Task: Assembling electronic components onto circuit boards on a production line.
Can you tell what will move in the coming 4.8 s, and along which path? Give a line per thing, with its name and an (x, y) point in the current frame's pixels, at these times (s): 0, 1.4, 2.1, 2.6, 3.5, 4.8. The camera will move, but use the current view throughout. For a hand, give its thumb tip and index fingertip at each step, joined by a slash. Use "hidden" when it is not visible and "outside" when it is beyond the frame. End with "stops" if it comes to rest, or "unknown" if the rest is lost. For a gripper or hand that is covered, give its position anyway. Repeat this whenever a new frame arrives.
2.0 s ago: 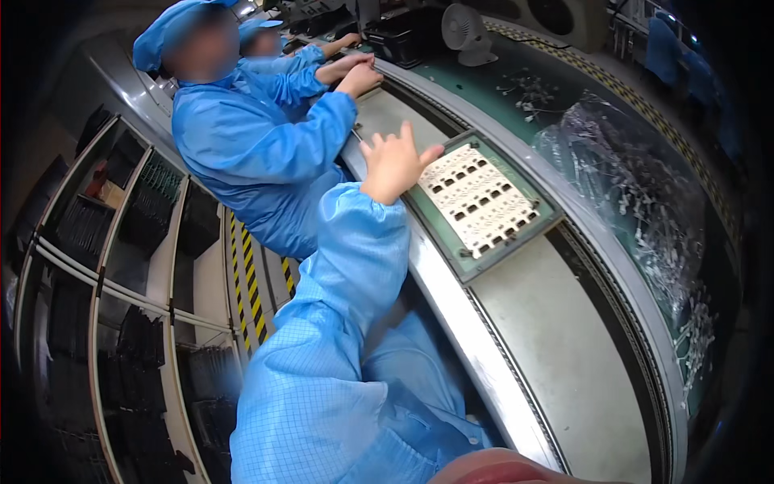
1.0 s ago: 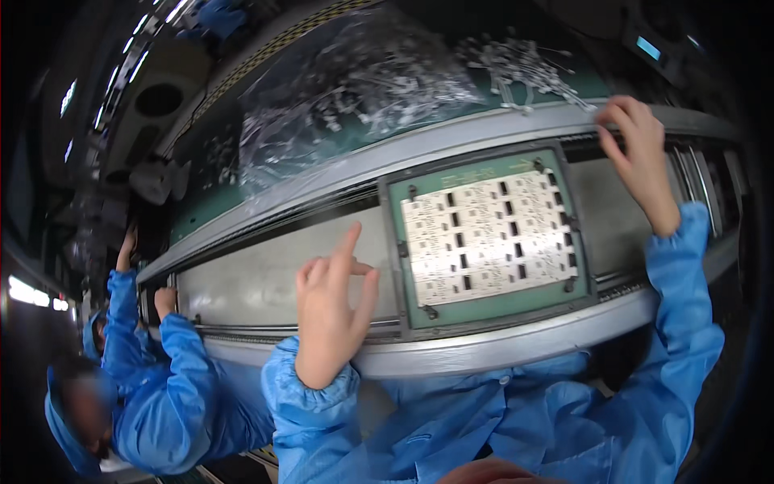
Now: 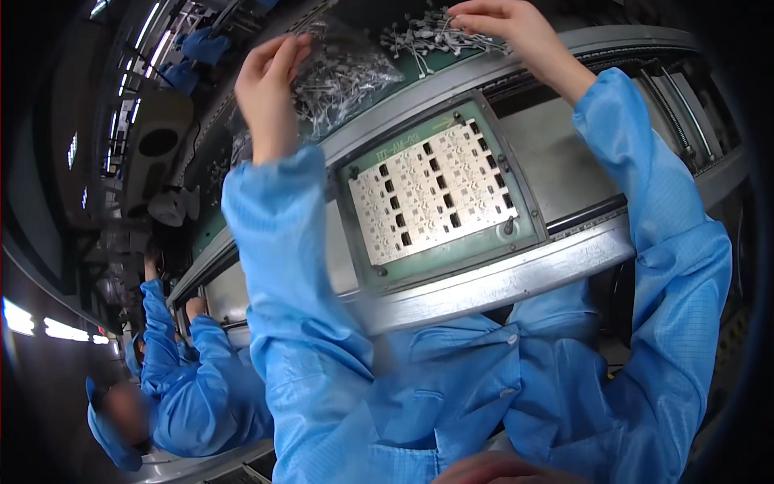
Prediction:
short wire with white connector: (317, 30) (337, 160) (337, 159) (350, 155) stops
short wire with white connector: (447, 21) (387, 129) (388, 128) (389, 130) (381, 138) (381, 138)
left hand: (285, 48)/(286, 44) (350, 180)/(347, 176) (358, 183)/(357, 178) (365, 183)/(364, 178) (362, 179)/(362, 175) (360, 188)/(360, 181)
right hand: (450, 22)/(443, 18) (413, 152)/(412, 147) (416, 151)/(411, 146) (438, 140)/(414, 153) (395, 90)/(399, 82) (444, 75)/(449, 70)

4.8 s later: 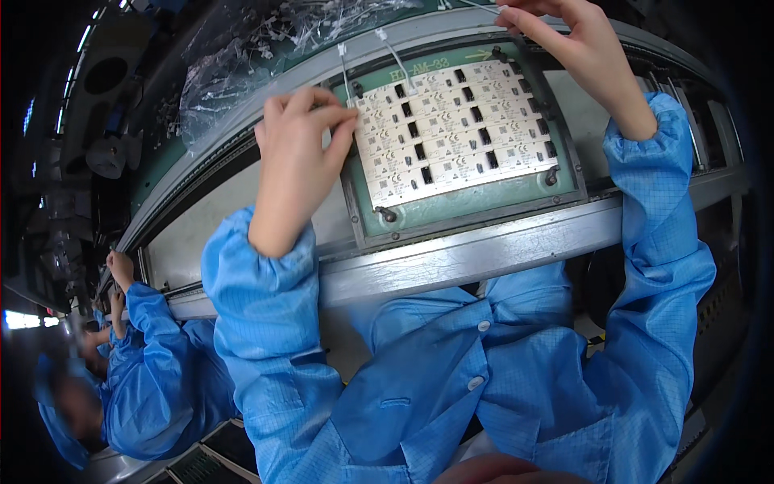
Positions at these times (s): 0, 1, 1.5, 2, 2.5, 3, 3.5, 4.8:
short wire with white connector: (346, 73) (357, 69) stops
short wire with white connector: (474, 5) (459, 28) (450, 41) (455, 40) (459, 45) (464, 50) stops
short wire with white connector: hidden outside (309, 62) (340, 78) (348, 84) (354, 89) (360, 93) hidden
short wire with white connector: hidden hidden hidden hidden hidden hidden (499, 6) (479, 48)
left hand: (347, 122)/(347, 113) outside (336, 68)/(340, 51) (366, 75)/(360, 73) (352, 97)/(346, 84) (384, 112)/(377, 101) (368, 137)/(365, 133) outside
right hand: (507, 12)/(507, 10) (467, 45)/(466, 35) (488, 74)/(491, 68) (497, 76)/(495, 69) (522, 38)/(510, 24) (537, 17)/(536, 13) (521, 18)/(521, 11) (505, 73)/(507, 63)

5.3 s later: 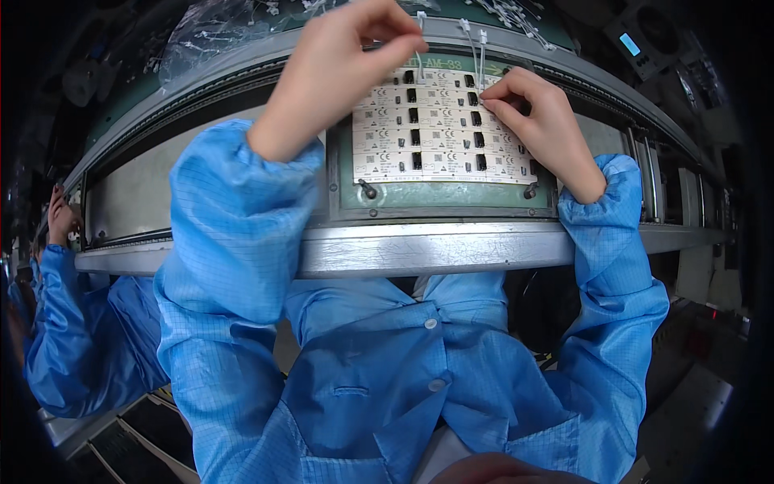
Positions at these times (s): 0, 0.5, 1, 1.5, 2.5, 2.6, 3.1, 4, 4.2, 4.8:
short wire with white connector: (405, 24) (376, 30) (394, 26) hidden hidden hidden (431, 63) (425, 62) hidden hidden
short wire with white connector: hidden hidden hidden hidden hidden hidden hidden hidden (452, 48) (459, 23)
short wire with white connector: hidden hidden hidden hidden hidden hidden hidden hidden (512, 25) (423, 25)
left hand: (423, 41)/(416, 38) (421, 72)/(414, 63) (426, 70)/(421, 60) (422, 75)/(425, 64) (448, 110)/(448, 105) (447, 112)/(446, 102) (415, 106)/(416, 100) (418, 131)/(415, 120) (437, 81)/(423, 47) (446, 60)/(449, 69)
right hand: (488, 103)/(487, 96) (500, 105)/(493, 98) (522, 120)/(491, 101) (516, 59)/(501, 44) (514, 28)/(524, 32) (531, 28)/(537, 25) (546, 2)/(553, 3) outside (493, 25)/(486, 23) (449, 71)/(458, 67)

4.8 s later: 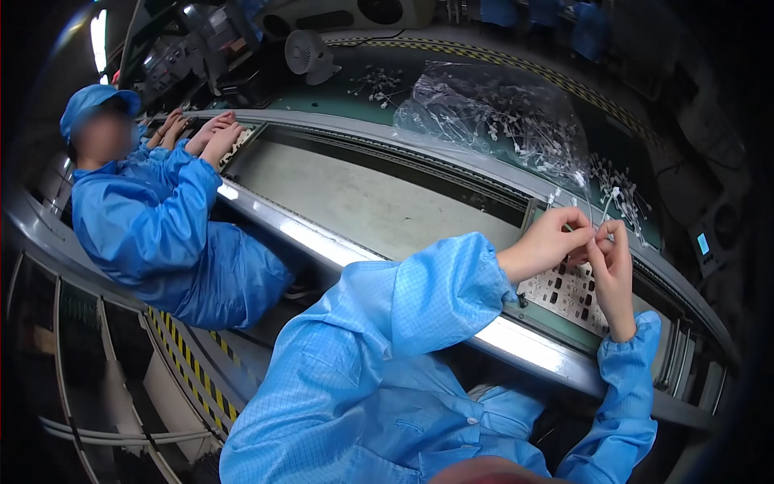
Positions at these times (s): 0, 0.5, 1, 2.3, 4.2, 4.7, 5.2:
short wire with white connector: (607, 208) (612, 245) (575, 240) (569, 247) (577, 256) stops
short wire with white connector: (588, 201) (586, 192) (584, 182) (553, 175) (535, 227) hidden hidden
left hand: (592, 231)/(590, 238) (598, 237)/(597, 243) (574, 203)/(577, 208) (562, 206)/(568, 200) (511, 263)/(520, 258) (581, 249)/(594, 224) (593, 249)/(602, 231)
right hand: (589, 239)/(595, 239) (614, 244)/(616, 238) (581, 269)/(583, 262) (584, 269)/(581, 262) (663, 205)/(660, 206) (597, 240)/(594, 235) (610, 246)/(609, 244)

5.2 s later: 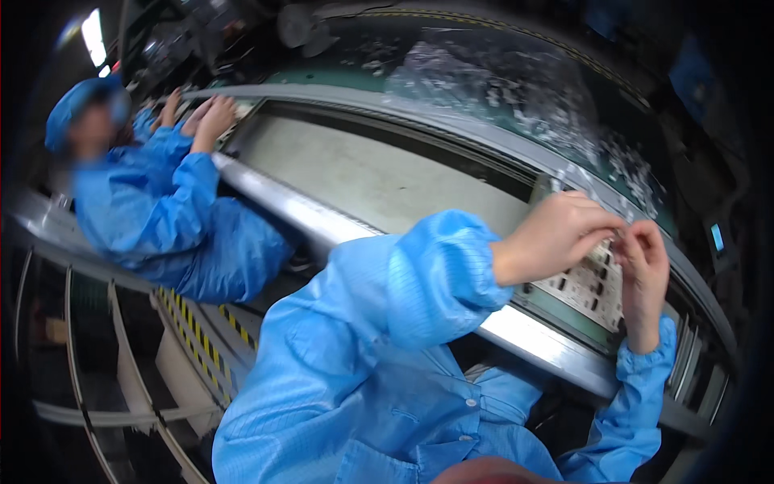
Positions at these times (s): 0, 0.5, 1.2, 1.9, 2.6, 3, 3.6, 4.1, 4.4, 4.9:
short wire with white connector: (593, 216) (580, 208) (576, 212) (581, 217) (568, 230) (565, 240) stops
left hand: (609, 238)/(621, 219) (582, 185)/(585, 180) (587, 201)/(585, 196) (582, 203)/(583, 199) (543, 258)/(546, 255) (531, 257)/(534, 254) (527, 260)/(533, 256) (525, 256)/(530, 252) (526, 256)/(530, 253) (527, 260)/(534, 258)
right hand: (629, 236)/(628, 234) (690, 265)/(683, 247) (627, 293)/(630, 284) (624, 302)/(624, 291) (669, 232)/(670, 234) (703, 228)/(697, 233) (699, 226)/(695, 230) (697, 224)/(690, 230) (696, 224)/(689, 230) (695, 229)/(689, 236)

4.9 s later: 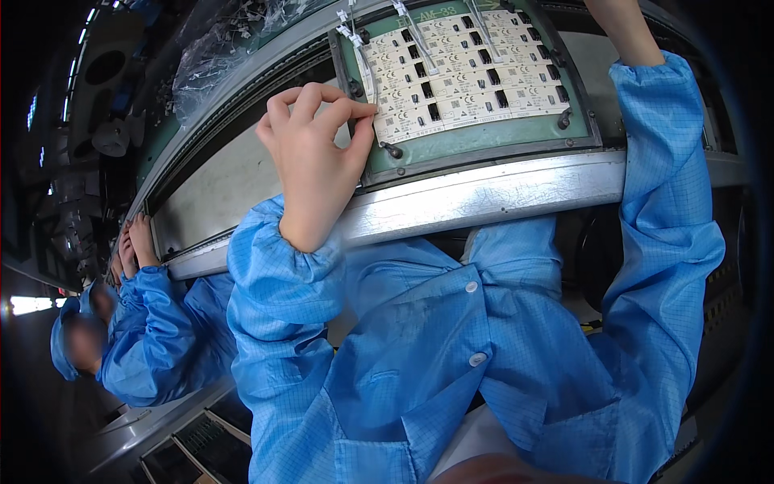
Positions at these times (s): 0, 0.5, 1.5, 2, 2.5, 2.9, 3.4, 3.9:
short wire with white connector: hidden hidden (411, 44) (426, 50) (434, 47) (427, 51) (437, 50) (437, 50)
short wire with white connector: hidden hidden hidden (338, 15) (350, 14) (354, 14) (312, 29) (364, 70)
left hand: (366, 119)/(367, 112) (366, 136)/(374, 120) outside (328, 5)/outside (352, 35)/(363, 31) (355, 33)/(364, 30) (306, 45)/(302, 29) (374, 128)/(375, 123)

